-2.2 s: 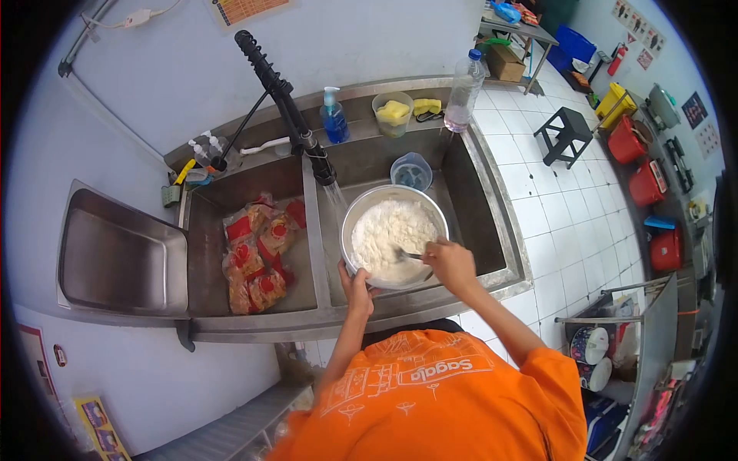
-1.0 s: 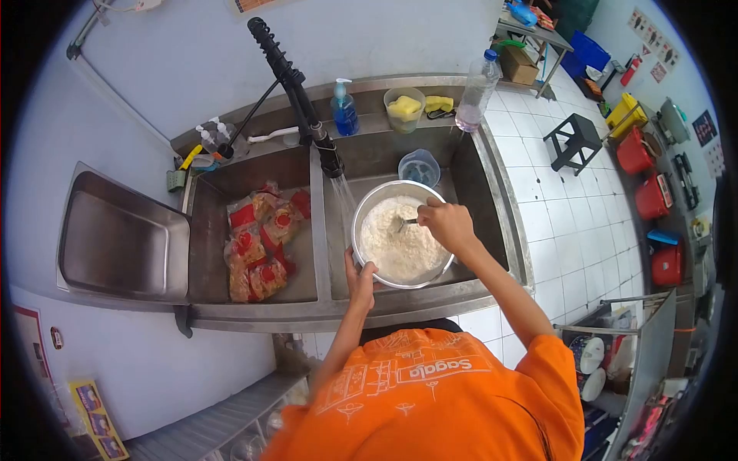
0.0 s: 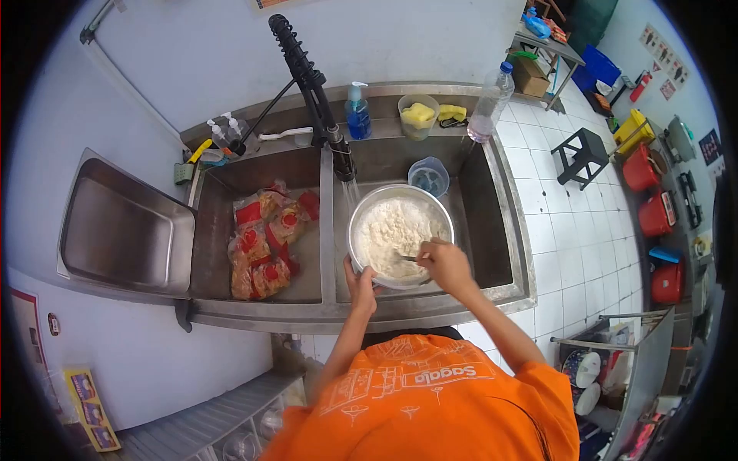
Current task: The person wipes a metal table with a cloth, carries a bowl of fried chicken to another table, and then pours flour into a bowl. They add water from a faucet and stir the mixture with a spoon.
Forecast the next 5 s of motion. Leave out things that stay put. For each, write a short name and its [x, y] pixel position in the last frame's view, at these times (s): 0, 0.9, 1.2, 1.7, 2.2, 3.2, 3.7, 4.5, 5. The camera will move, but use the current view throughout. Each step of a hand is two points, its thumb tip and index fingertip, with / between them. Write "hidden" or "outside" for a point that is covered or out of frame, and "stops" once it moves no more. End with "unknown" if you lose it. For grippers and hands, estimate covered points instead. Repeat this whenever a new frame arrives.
metal mixing bowl: [401, 236] [371, 225] [359, 213] [341, 189] [319, 213] [416, 250] [413, 245] stops
metal spoon: [409, 258] [403, 243] [384, 182] [368, 169] [351, 191] [428, 272] [410, 256] [442, 234] [418, 263]
left hand: [371, 268]/[355, 250] [350, 255]/[331, 241] [338, 243]/[320, 231] [320, 219]/[301, 207] [307, 249]/[285, 240] [385, 275]/[369, 253] [383, 272]/[367, 252] stops
right hand: [423, 252]/[423, 253] [420, 237]/[416, 237] [398, 186]/[393, 182] [384, 171]/[379, 168] [371, 192]/[363, 188] [445, 269]/[434, 267] [424, 254]/[420, 252] [452, 232]/[453, 234] [433, 256]/[430, 254]

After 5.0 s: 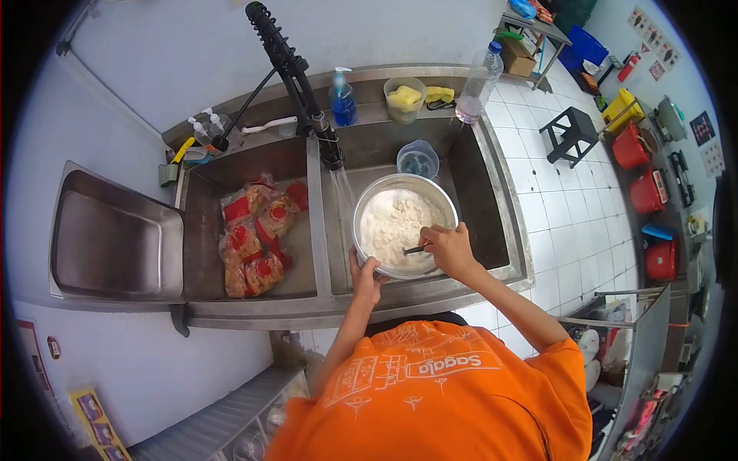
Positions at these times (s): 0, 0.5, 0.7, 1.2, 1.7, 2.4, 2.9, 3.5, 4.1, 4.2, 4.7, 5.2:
metal mixing bowl: [406, 226] [397, 223] [400, 224] [399, 222] [388, 220] [390, 221] [393, 220] [389, 227] [394, 230] [388, 228] [395, 231] [380, 231]
metal spoon: [414, 250] [420, 232] [410, 236] [408, 219] [415, 237] [415, 224] [402, 247] [400, 242] [390, 232] [405, 247] [388, 233] [418, 237]
left hand: [376, 258]/[360, 240] [372, 257]/[356, 240] [371, 255]/[355, 239] [371, 256]/[357, 239] [364, 254]/[349, 239] [363, 254]/[348, 238] [364, 253]/[349, 237] [360, 260]/[344, 244] [360, 262]/[348, 243] [357, 262]/[345, 243] [361, 264]/[348, 245] [352, 263]/[339, 245]
right hand: [428, 242]/[426, 240] [432, 233]/[426, 233] [430, 233]/[427, 232] [422, 227]/[415, 227] [428, 229]/[424, 228] [427, 226]/[420, 221] [423, 234]/[420, 229] [423, 235]/[416, 226] [414, 232]/[409, 227] [425, 233]/[418, 229] [414, 233]/[411, 229] [432, 231]/[427, 226]

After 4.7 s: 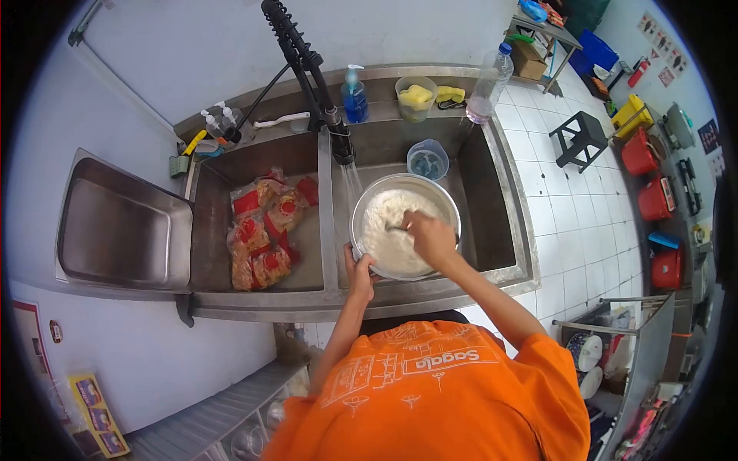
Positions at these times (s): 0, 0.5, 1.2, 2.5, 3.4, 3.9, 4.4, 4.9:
metal mixing bowl: [404, 227] [388, 226] [400, 220] [400, 225] [394, 227] [387, 218] stops
metal spoon: [397, 228] [426, 233] [409, 215] [397, 223] [420, 222] [423, 239] [430, 212] [437, 228]
left hand: [369, 258]/[357, 239] [360, 257]/[347, 239] [368, 251]/[356, 234] [366, 256]/[354, 239] [363, 256]/[351, 240] [357, 250]/[341, 233] [362, 257]/[348, 239] [363, 255]/[346, 238]
right hand: [422, 229]/[419, 225] [439, 228]/[435, 222] [423, 223]/[420, 221] [420, 226]/[418, 220] [437, 218]/[428, 204] [450, 245]/[435, 234] [455, 214]/[444, 204] [460, 230]/[448, 223]

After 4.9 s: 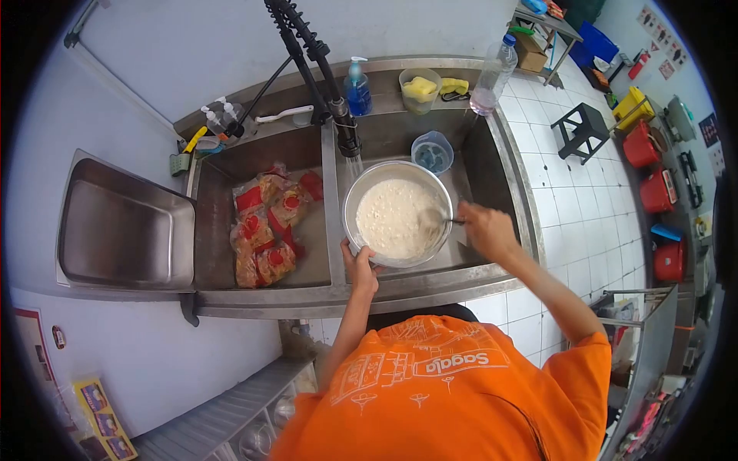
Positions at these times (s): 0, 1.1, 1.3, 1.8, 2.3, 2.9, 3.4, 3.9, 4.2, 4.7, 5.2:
metal mixing bowl: [398, 214] [413, 222] [409, 217] [415, 216] [413, 215] [396, 216] [377, 193] [354, 195] [392, 223] [411, 214] [330, 242]
metal spoon: [446, 220] [421, 195] [437, 201] [411, 207] [441, 207] [422, 226] [398, 189] [373, 207] [406, 233] [434, 211] [259, 237]
left hand: [371, 249]/[353, 231] [382, 253]/[368, 237] [379, 250]/[365, 232] [386, 249]/[370, 231] [385, 250]/[371, 234] [373, 248]/[359, 234] [355, 221]/[340, 213] [339, 228]/[322, 224] [369, 258]/[353, 247] [384, 249]/[369, 234] [318, 285]/[300, 274]
right hand: [469, 222]/[457, 214] [438, 190]/[426, 184] [457, 205]/[444, 199] [427, 207]/[422, 203] [451, 213]/[445, 208] [437, 215]/[428, 209] [409, 190]/[405, 185] [390, 194]/[387, 190] [419, 225]/[419, 219] [443, 214]/[443, 208] [358, 224]/[349, 208]

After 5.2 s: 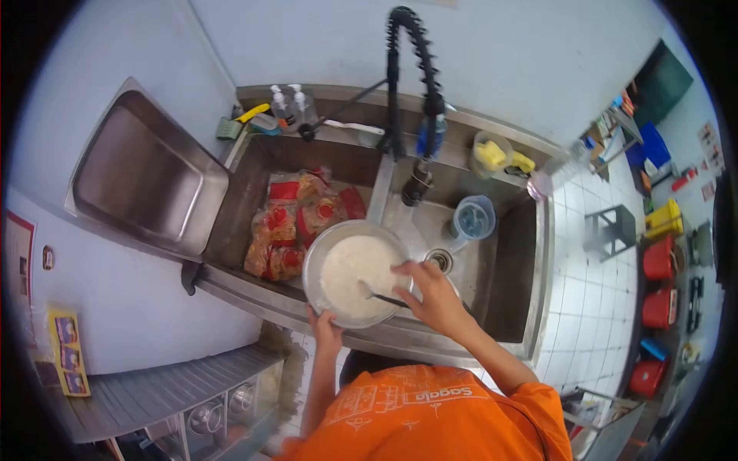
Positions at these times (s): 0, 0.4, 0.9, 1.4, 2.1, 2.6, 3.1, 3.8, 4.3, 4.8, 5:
metal mixing bowl: [357, 274] [274, 273] [294, 264] [421, 299] [560, 396] [608, 363] [640, 325] [653, 243] [647, 177] [643, 152] [642, 143]
metal spoon: [384, 297] [384, 297] [384, 297] [437, 295] [586, 424] [616, 382] [660, 318] [669, 246] [663, 183] [654, 147] [654, 144]
left hand: [333, 312]/[316, 293] [268, 318]/[250, 305] [274, 304]/[259, 290] [374, 324]/[367, 295] [534, 400]/[534, 381] [591, 366]/[592, 350] [631, 323]/[628, 310] [646, 248]/[640, 239] [643, 182]/[634, 174] [639, 154]/[632, 148] [638, 145]/[632, 140]
right hand: [400, 282]/[399, 265] [384, 150]/[397, 148] [342, 227]/[358, 204] [462, 306]/[459, 302] [588, 427]/[587, 422] [610, 392]/[612, 387] [655, 329]/[656, 324] [662, 249]/[663, 246] [659, 188]/[660, 185] [651, 156]/[652, 153] [651, 151]/[652, 148]

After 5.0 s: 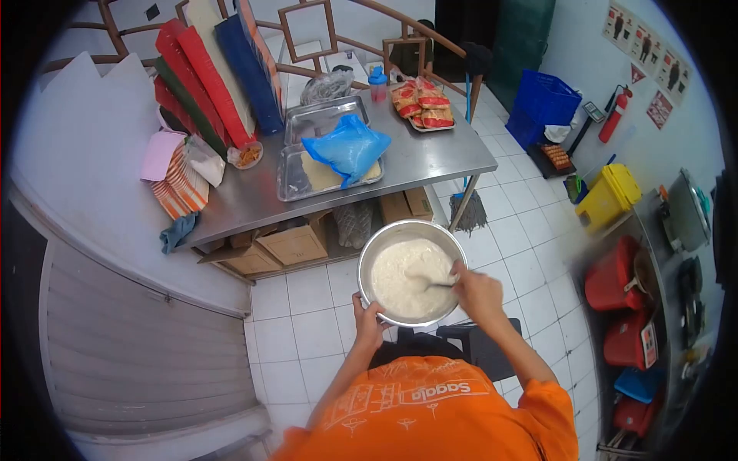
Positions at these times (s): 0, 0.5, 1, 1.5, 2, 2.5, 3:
metal mixing bowl: [413, 273] [428, 187] [427, 151] [423, 147] stops
metal spoon: [436, 281] [434, 183] [434, 161] [440, 141] [434, 158] [438, 142] [425, 149]
blue plastic bag: [347, 149] [347, 149] [347, 149] [347, 149] [346, 163] [334, 137] [225, 193]
left hand: [382, 306]/[369, 291] [404, 204]/[393, 197] [407, 163]/[399, 160] [405, 160]/[394, 159] [317, 146]/[306, 155] [296, 112]/[304, 128] [203, 155]/[196, 167]
right hand: [449, 284]/[449, 273] [446, 188]/[445, 181] [447, 161]/[447, 153] [444, 145]/[444, 139] [445, 153]/[445, 149] [443, 146]/[442, 138] [439, 147]/[438, 141]

